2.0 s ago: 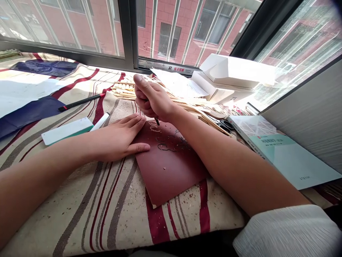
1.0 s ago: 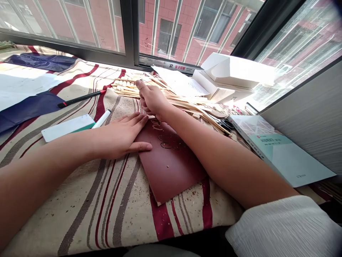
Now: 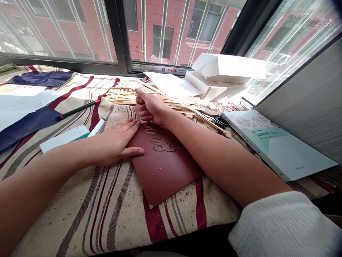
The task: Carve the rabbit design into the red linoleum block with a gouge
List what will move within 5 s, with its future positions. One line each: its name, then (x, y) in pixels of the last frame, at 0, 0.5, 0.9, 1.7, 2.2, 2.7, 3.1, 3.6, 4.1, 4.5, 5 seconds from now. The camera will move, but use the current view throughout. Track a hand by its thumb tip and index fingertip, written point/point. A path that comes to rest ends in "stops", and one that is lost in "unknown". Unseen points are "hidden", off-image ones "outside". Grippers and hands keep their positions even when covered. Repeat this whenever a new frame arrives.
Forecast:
wooden-handled carving gouge: (146, 108) (143, 107) (136, 110) (137, 109) (141, 107) (133, 109) (134, 114) (136, 109) (147, 110) (151, 110) (153, 109)
left hand: (146, 150)/(139, 123) (146, 149)/(139, 123) (145, 149)/(142, 123) (146, 149)/(142, 124) (146, 150)/(141, 123) (145, 114)/(145, 116) (143, 114)/(135, 110) (147, 95)/(144, 104) (154, 86)/(154, 96) (154, 81)/(153, 100) (159, 83)/(157, 98)
right hand: (136, 85)/(143, 101) (125, 81)/(142, 98) (110, 88)/(133, 104) (118, 83)/(134, 106) (126, 82)/(139, 104) (111, 77)/(122, 101) (161, 119)/(156, 116) (165, 121)/(159, 123) (169, 125)/(162, 123) (172, 135)/(167, 137) (177, 159)/(179, 162)

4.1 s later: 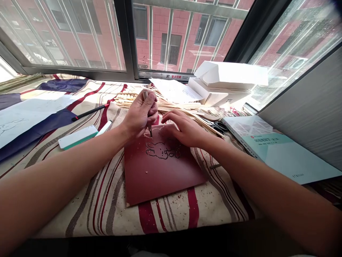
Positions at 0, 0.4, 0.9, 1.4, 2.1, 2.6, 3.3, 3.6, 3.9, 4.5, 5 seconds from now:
wooden-handled carving gouge: (148, 114) (152, 114) (154, 113) (151, 108) (156, 111) (152, 110) (148, 110) (158, 114) (153, 111) stops
left hand: (155, 93)/(154, 102) (156, 89)/(154, 105) (160, 90)/(157, 103) (154, 78)/(151, 102) (163, 85)/(159, 106) (160, 84)/(166, 106) (148, 79)/(147, 105) (161, 88)/(158, 109) (156, 83)/(152, 107) (149, 78)/(152, 107) (154, 80)/(154, 107)
right hand: (168, 128)/(162, 126) (171, 137)/(166, 139) (174, 159)/(175, 162) (175, 159)/(176, 162) (161, 158)/(161, 159) (160, 158)/(160, 157) (161, 157)/(160, 158) (161, 158)/(160, 158) (162, 158)/(160, 158) (169, 159)/(164, 161) (170, 160)/(166, 163)

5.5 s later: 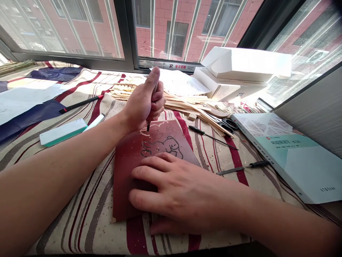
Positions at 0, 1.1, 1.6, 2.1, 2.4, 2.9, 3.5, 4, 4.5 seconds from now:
left hand: (154, 65)/(153, 98) (160, 65)/(151, 96) (162, 68)/(155, 100) (151, 58)/(148, 93) (159, 66)/(151, 96) (160, 70)/(154, 94) (162, 70)/(157, 95) (162, 70)/(157, 96) (150, 62)/(147, 96)
right hand: (146, 231)/(131, 203) (143, 216)/(127, 194) (143, 215)/(127, 194) (145, 210)/(129, 190) (145, 212)/(129, 189) stops

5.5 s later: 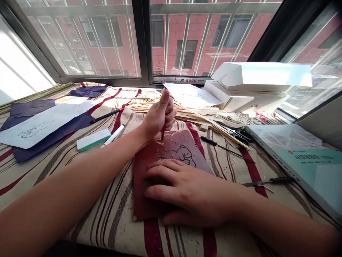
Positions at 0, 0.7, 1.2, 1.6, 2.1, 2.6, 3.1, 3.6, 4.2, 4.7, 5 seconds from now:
wooden-handled carving gouge: (164, 116) (163, 116) (161, 110) (167, 115) (168, 115) (171, 117) (171, 116) (168, 115) (163, 114) stops
left hand: (171, 84)/(166, 113) (168, 87)/(164, 113) (165, 79)/(163, 110) (177, 88)/(170, 115) (180, 91)/(170, 115) (191, 90)/(173, 116) (190, 88)/(172, 116) (181, 85)/(172, 109) (170, 86)/(165, 109) (164, 87)/(163, 110) (168, 86)/(163, 109)
right hand: (160, 225)/(146, 198) (161, 222)/(146, 196) (161, 215)/(146, 192) (161, 216)/(146, 192) (161, 216)/(146, 192) (162, 217)/(146, 193) (161, 215)/(146, 193) (161, 216)/(146, 192) (161, 217)/(145, 192) (161, 215)/(145, 191) (161, 217)/(145, 192)

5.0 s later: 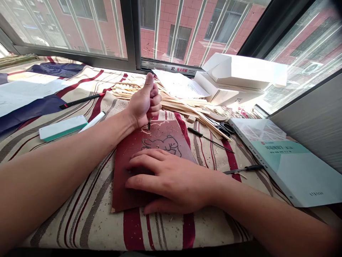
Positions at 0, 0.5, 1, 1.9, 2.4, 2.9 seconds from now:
wooden-handled carving gouge: (150, 103) (158, 95) (148, 101) (146, 97) (151, 101) (134, 92)
left hand: (155, 69)/(149, 95) (170, 51)/(160, 94) (160, 66)/(151, 98) (151, 51)/(147, 93) (159, 60)/(151, 98) (134, 45)/(132, 87)
right hand: (140, 211)/(125, 186) (141, 207)/(126, 183) (142, 208)/(126, 182) (142, 211)/(126, 184) (143, 209)/(127, 183) (158, 147)/(155, 126)

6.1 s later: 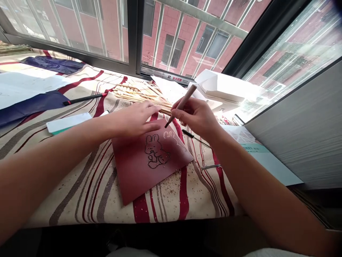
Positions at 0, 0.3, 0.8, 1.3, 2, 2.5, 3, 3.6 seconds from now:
red linoleum block with rabbit drawing: (148, 156) (150, 157) (151, 164) (149, 167) stops
wooden-handled carving gouge: (180, 106) (180, 114) (182, 121) (180, 121) (179, 122) (176, 122) (171, 124) (172, 126)
left hand: (162, 127)/(163, 111) (158, 139)/(158, 126) (164, 144)/(165, 134) (162, 142)/(164, 137) (162, 143)/(164, 137) (163, 141)/(166, 141) (166, 141)/(166, 141) (163, 139)/(164, 138)
right hand: (168, 114)/(172, 113) (175, 102)/(175, 116) (177, 113)/(177, 108) (171, 114)/(175, 112) (169, 113)/(173, 110) (161, 115)/(168, 117) (159, 123)/(168, 123) (163, 127)/(171, 126)

